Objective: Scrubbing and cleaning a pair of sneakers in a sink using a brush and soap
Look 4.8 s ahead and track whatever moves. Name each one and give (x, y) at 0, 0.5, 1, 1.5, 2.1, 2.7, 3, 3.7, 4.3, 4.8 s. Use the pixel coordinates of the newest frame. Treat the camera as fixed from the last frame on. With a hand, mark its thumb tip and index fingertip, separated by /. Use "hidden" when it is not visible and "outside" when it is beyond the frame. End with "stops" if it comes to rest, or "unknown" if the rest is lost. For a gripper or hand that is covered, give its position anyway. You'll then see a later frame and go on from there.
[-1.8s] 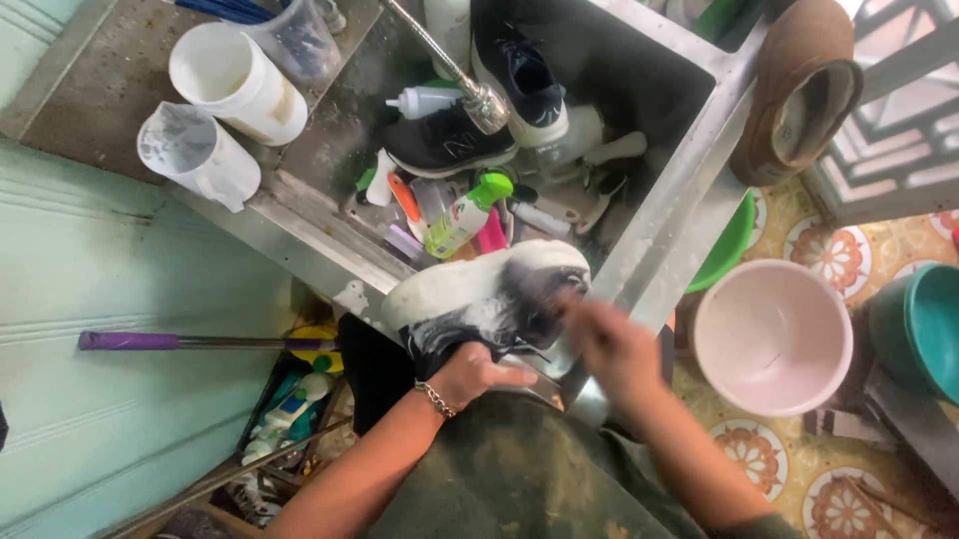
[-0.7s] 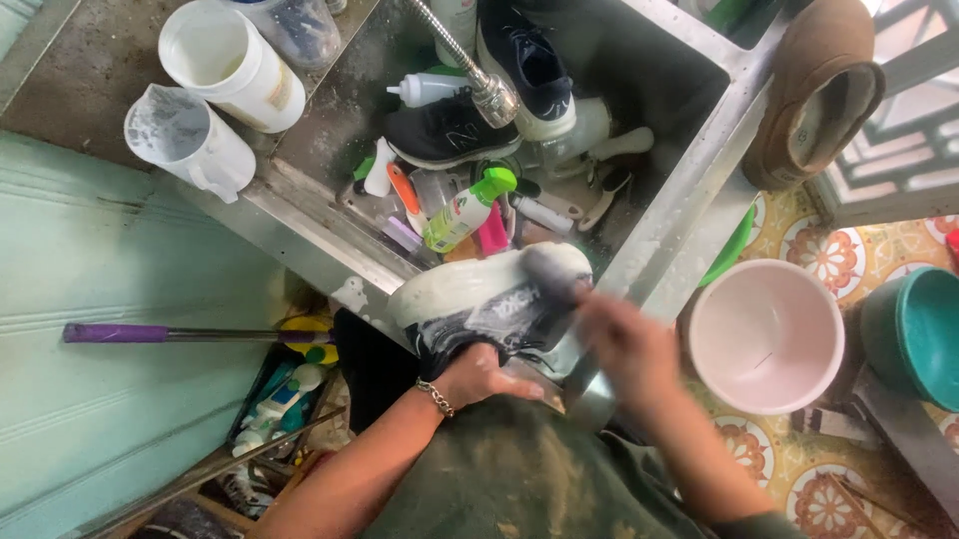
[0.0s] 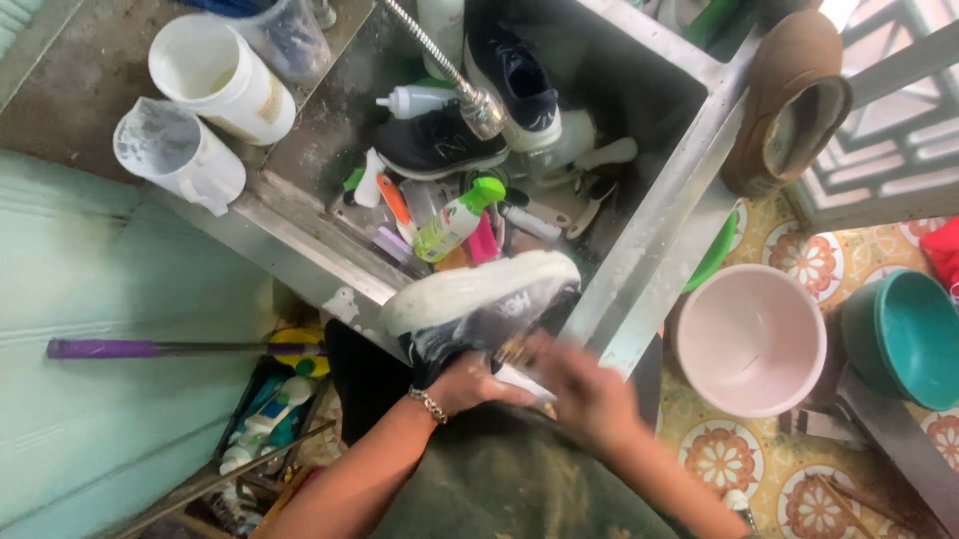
black Hoka sneaker with white sole: (479, 311) (479, 314) (479, 311) (486, 285) (483, 308) (485, 294) (487, 298) (452, 313) (449, 310) (469, 316)
dark oval scrubbing brush: (502, 338) (546, 281) (472, 339) (566, 255) (531, 288) (528, 287) (526, 315) (576, 229) (568, 249) (508, 302)
left hand: (527, 398)/(525, 365) (541, 405)/(523, 366) (542, 392)/(528, 352) (406, 307)/(508, 271) (381, 317)/(489, 286) (387, 303)/(480, 272) (385, 304)/(480, 285) (455, 331)/(491, 301) (417, 337)/(470, 301) (394, 323)/(471, 289)
right hand: (547, 358)/(546, 344) (570, 323)/(562, 308) (533, 349)/(522, 331) (579, 308)/(579, 286) (560, 330)/(555, 308) (561, 328)/(554, 316) (562, 333)/(555, 311) (590, 281)/(591, 261) (584, 299)/(585, 276) (550, 332)/(549, 307)

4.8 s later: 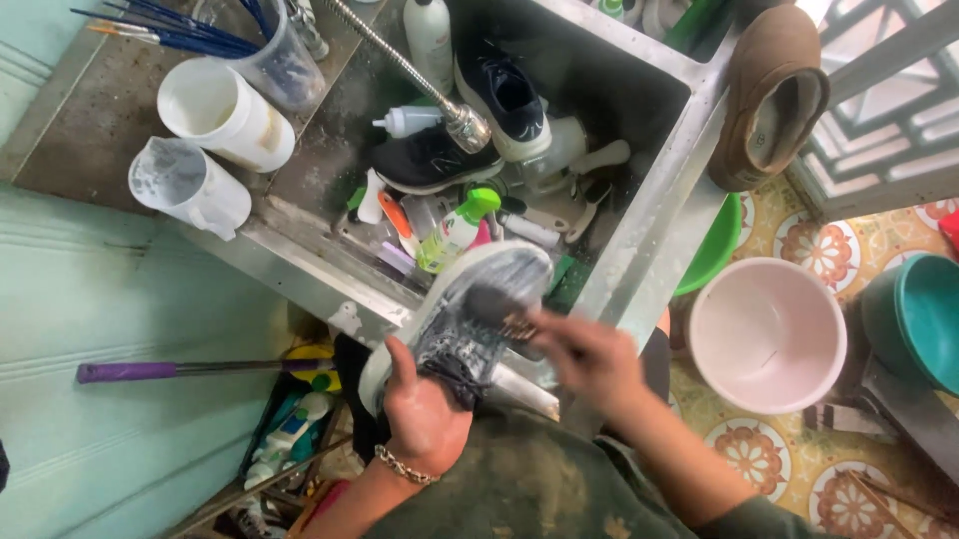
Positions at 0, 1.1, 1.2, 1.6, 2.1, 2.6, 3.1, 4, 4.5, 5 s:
black Hoka sneaker with white sole: (462, 326) (471, 327) (470, 326) (468, 313) (463, 297) (452, 305) (464, 298) (473, 298) (478, 300) (465, 305)
dark oval scrubbing brush: (501, 311) (502, 314) (515, 306) (560, 252) (452, 339) (513, 257) (473, 334) (465, 341) (472, 317) (540, 253)
left hand: (389, 337)/(465, 301) (402, 321)/(460, 294) (400, 320)/(461, 295) (372, 314)/(459, 290) (353, 283)/(437, 262) (328, 264)/(438, 243) (344, 263)/(416, 255) (359, 264)/(435, 255) (352, 273)/(447, 249) (432, 317)/(470, 309)
right hand: (544, 338)/(541, 314) (552, 334)/(548, 325) (551, 334)/(546, 312) (584, 302)/(577, 292) (510, 341)/(502, 327) (536, 302)/(532, 290) (518, 343)/(510, 331) (505, 351)/(499, 336) (522, 327)/(514, 313) (567, 299)/(562, 278)

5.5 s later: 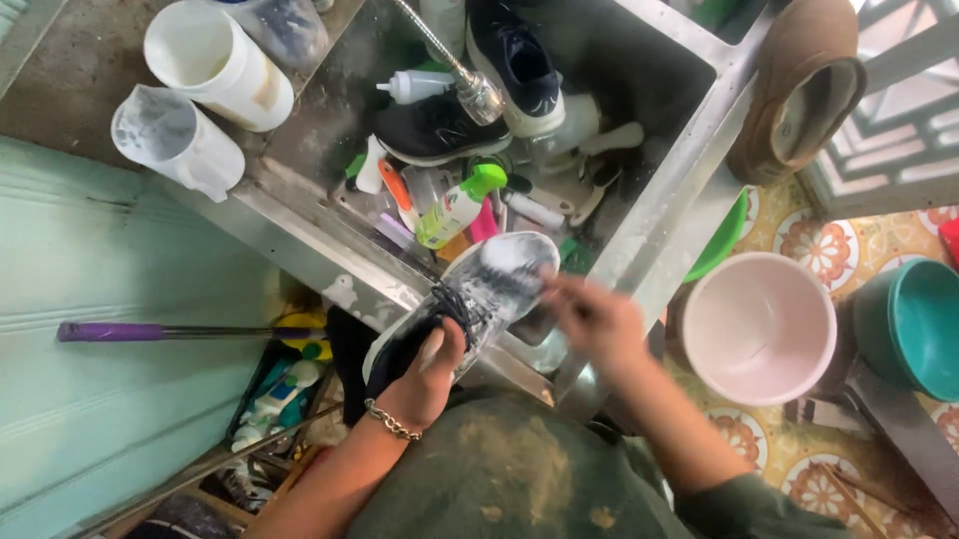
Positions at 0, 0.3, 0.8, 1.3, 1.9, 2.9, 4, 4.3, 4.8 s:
black Hoka sneaker with white sole: (462, 311) (461, 315) (463, 318) (462, 317) (431, 244) (329, 253) (482, 356) (475, 356) (491, 359)
dark oval scrubbing brush: (517, 265) (531, 268) (503, 280) (551, 266) (594, 224) (542, 262) (544, 301) (538, 315) (554, 301)
left hand: (467, 302)/(458, 297) (460, 304)/(463, 300) (462, 308)/(471, 287) (463, 315)/(454, 283) (375, 317)/(344, 280) (354, 284)/(288, 234) (558, 366)/(549, 313) (549, 362)/(544, 314) (557, 372)/(533, 321)
right hand: (549, 299)/(543, 280) (556, 303)/(553, 282) (556, 295)/(550, 282) (577, 297)/(574, 281) (619, 272)/(614, 242) (571, 286)/(571, 277) (594, 321)/(590, 312) (588, 332)/(584, 322) (605, 321)/(598, 310)

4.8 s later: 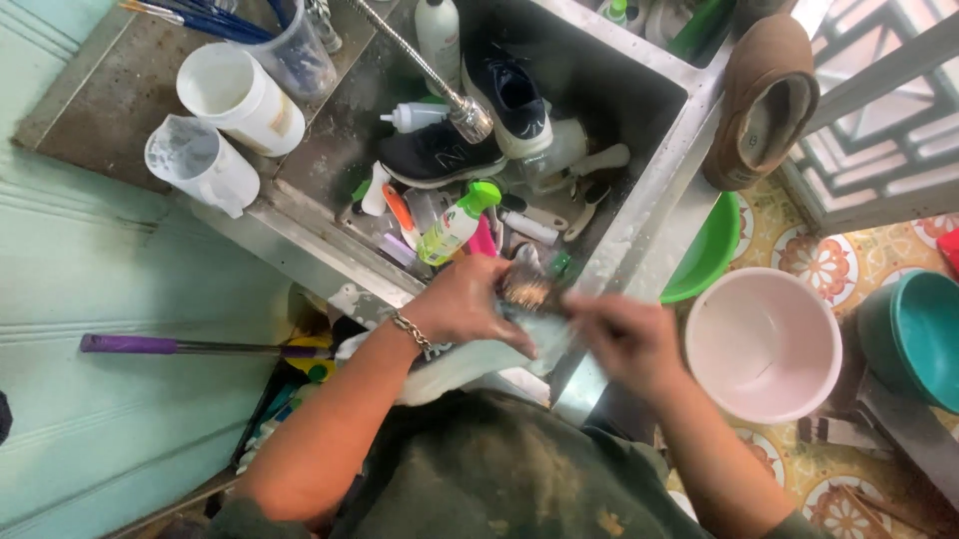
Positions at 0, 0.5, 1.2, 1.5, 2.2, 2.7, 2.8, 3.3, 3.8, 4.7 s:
black Hoka sneaker with white sole: (477, 347) (522, 315) (493, 284) (488, 286) (490, 291) (492, 291) (487, 285) (487, 291) (477, 282) (491, 246)
dark oval scrubbing brush: (535, 293) (603, 239) (501, 352) (505, 361) (524, 299) (512, 322) (501, 330) (525, 307) (472, 368) (548, 213)
left hand: (538, 357)/(517, 313) (543, 342)/(506, 305) (495, 373)/(497, 304) (496, 382)/(490, 328) (507, 385)/(493, 334) (507, 382)/(498, 333) (502, 386)/(492, 329) (497, 384)/(491, 327) (475, 384)/(477, 326) (444, 355)/(430, 309)
right hand: (583, 311)/(576, 300) (629, 272)/(630, 257) (540, 369)/(535, 356) (543, 363)/(538, 354) (546, 335)/(545, 325) (537, 347)/(534, 330) (535, 349)/(530, 332) (547, 342)/(540, 325) (508, 368)/(500, 348) (509, 310)/(541, 237)

